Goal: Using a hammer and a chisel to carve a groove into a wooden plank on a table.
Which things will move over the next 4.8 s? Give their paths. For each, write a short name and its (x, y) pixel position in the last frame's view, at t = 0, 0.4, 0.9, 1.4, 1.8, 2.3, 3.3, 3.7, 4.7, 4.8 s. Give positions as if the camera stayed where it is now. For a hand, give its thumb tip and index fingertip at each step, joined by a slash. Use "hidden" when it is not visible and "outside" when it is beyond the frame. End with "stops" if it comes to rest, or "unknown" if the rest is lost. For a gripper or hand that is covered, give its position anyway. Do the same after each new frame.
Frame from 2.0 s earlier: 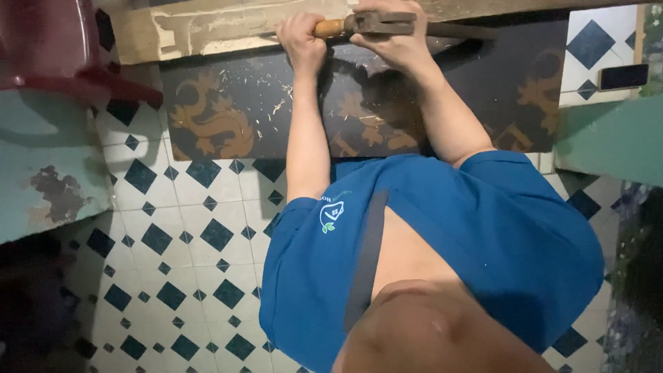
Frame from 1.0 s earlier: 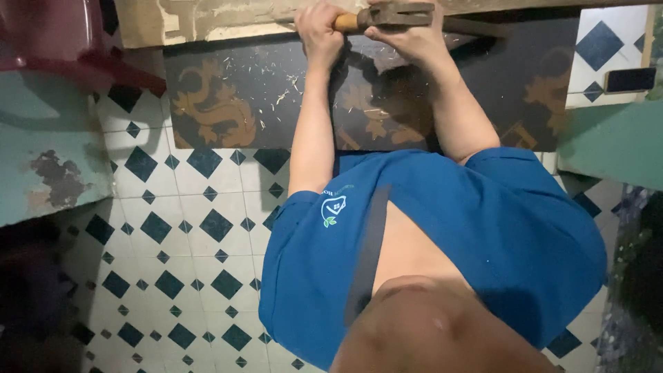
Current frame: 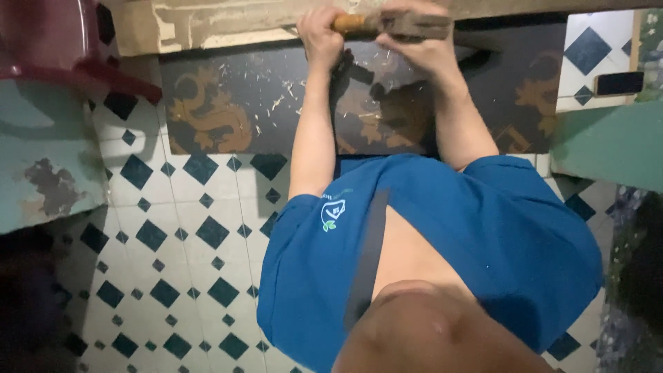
wooden-handled chisel: (338, 23) (336, 21) (338, 25) (334, 19) (327, 18) (328, 18) (332, 25) (328, 22) (318, 19) (313, 18)
claw hammer: (416, 26) (412, 22) (391, 16) (399, 13) (403, 14) (389, 13) (388, 31) (379, 31) (380, 20) (388, 27)
left hand: (335, 32)/(345, 18) (332, 34)/(344, 18) (330, 33)/(343, 21) (331, 31)/(341, 14) (322, 32)/(328, 16) (324, 28)/(335, 17) (327, 32)/(339, 23) (321, 32)/(332, 21) (315, 32)/(326, 17) (313, 25)/(316, 20)
right hand: (379, 40)/(385, 14) (377, 39)/(394, 16) (357, 34)/(363, 5) (369, 37)/outside (376, 42)/(369, 13) (360, 38)/outside (350, 47)/(354, 17) (347, 49)/(353, 20) (344, 39)/(351, 11) (350, 40)/(356, 17)

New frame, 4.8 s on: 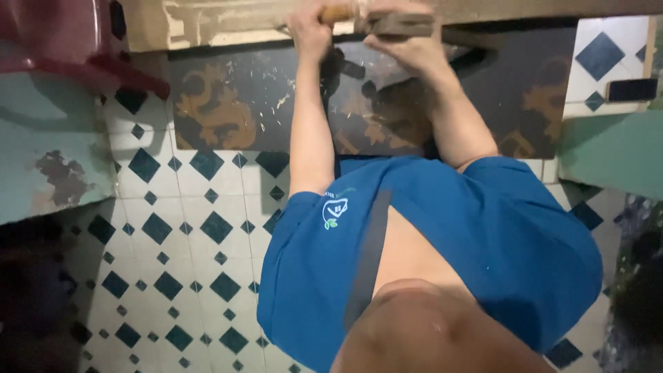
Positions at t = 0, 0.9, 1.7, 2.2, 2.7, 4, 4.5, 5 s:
wooden-handled chisel: (325, 16) (345, 25) (326, 17) (349, 24) (340, 29) (372, 34) (364, 22) (353, 20)
claw hammer: (401, 25) (407, 35) (404, 24) (438, 27) (406, 33) (430, 41) (455, 25) (431, 23)
left hand: (325, 23)/(328, 17) (341, 31)/(345, 26) (326, 27)/(337, 13) (344, 36)/(357, 15) (338, 42)/(347, 20) (382, 48)/(384, 28) (379, 33)/(370, 13) (364, 31)/(358, 5)
right hand: (362, 37)/(369, 15) (372, 51)/(378, 23) (370, 42)/(374, 11) (402, 43)/(425, 8) (372, 48)/(377, 20) (397, 55)/(400, 26) (417, 40)/(441, 16) (407, 39)/(396, 27)

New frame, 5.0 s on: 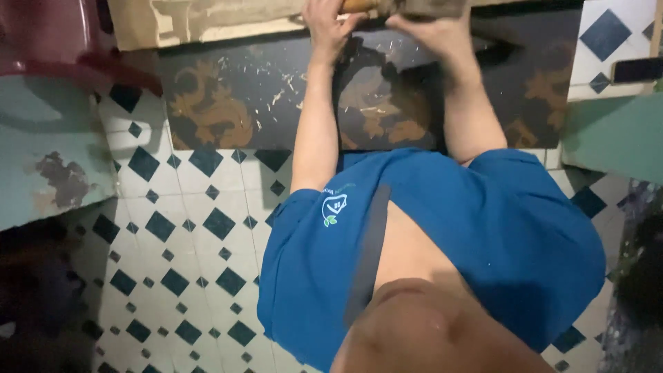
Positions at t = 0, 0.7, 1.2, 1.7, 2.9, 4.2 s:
wooden-handled chisel: (347, 6) (364, 8) (356, 10) (351, 17) (368, 16) (375, 14)
claw hammer: (430, 6) (453, 9) (437, 7) (419, 18) (433, 18) (440, 19)
left hand: (359, 17)/outside (371, 20)/outside (370, 21)/outside (371, 27)/(363, 10) (383, 28)/(372, 14) (390, 26)/(385, 4)
right hand: (405, 24)/(392, 13) (415, 30)/outside (402, 33)/outside (384, 34)/(394, 5) (396, 36)/(405, 7) (405, 34)/(415, 8)

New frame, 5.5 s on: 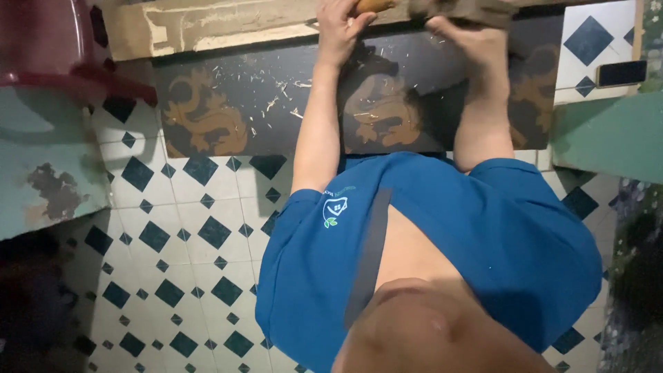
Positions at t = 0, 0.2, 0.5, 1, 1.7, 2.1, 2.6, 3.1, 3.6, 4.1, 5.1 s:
wooden-handled chisel: (364, 6) (377, 10) (369, 8) (364, 6) (357, 13) (372, 15) (366, 10) (372, 20) (374, 17) (371, 17) (363, 8)
claw hammer: (466, 9) (476, 9) (473, 9) (460, 7) (455, 14) (467, 13) (438, 11) (435, 16) (453, 16) (429, 9) (442, 1)
left hand: (372, 14)/(363, 7) (386, 20)/(382, 8) (379, 18)/(376, 0) (375, 15)/(360, 18) (366, 19)/(358, 12) (383, 21)/(375, 11) (377, 18)/(373, 3) (383, 31)/(378, 13) (386, 27)/(384, 8) (378, 27)/(382, 9) (369, 17)/(360, 14)
right hand: (434, 33)/(442, 29) (445, 28)/(455, 26) (439, 27)/outside (424, 19)/outside (423, 34)/(429, 17) (435, 40)/(438, 31) (403, 28)/(425, 1) (401, 33)/(409, 8) (414, 34)/(432, 6) (396, 33)/(411, 9) (418, 3)/outside

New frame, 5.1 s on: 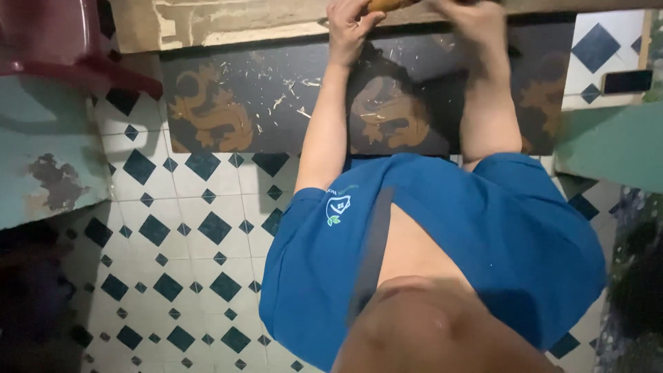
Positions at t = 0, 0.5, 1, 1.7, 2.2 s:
wooden-handled chisel: (375, 5) outside (384, 3) (373, 3) (385, 4)
claw hammer: (456, 1) outside outside outside outside
left hand: (382, 14)/(372, 11) (402, 5)/(392, 2) (393, 14)/outside (383, 14)/outside (397, 16)/outside
right hand: (431, 3)/outside (467, 9)/(471, 9) outside/(474, 4) (434, 9)/outside (445, 20)/(457, 12)

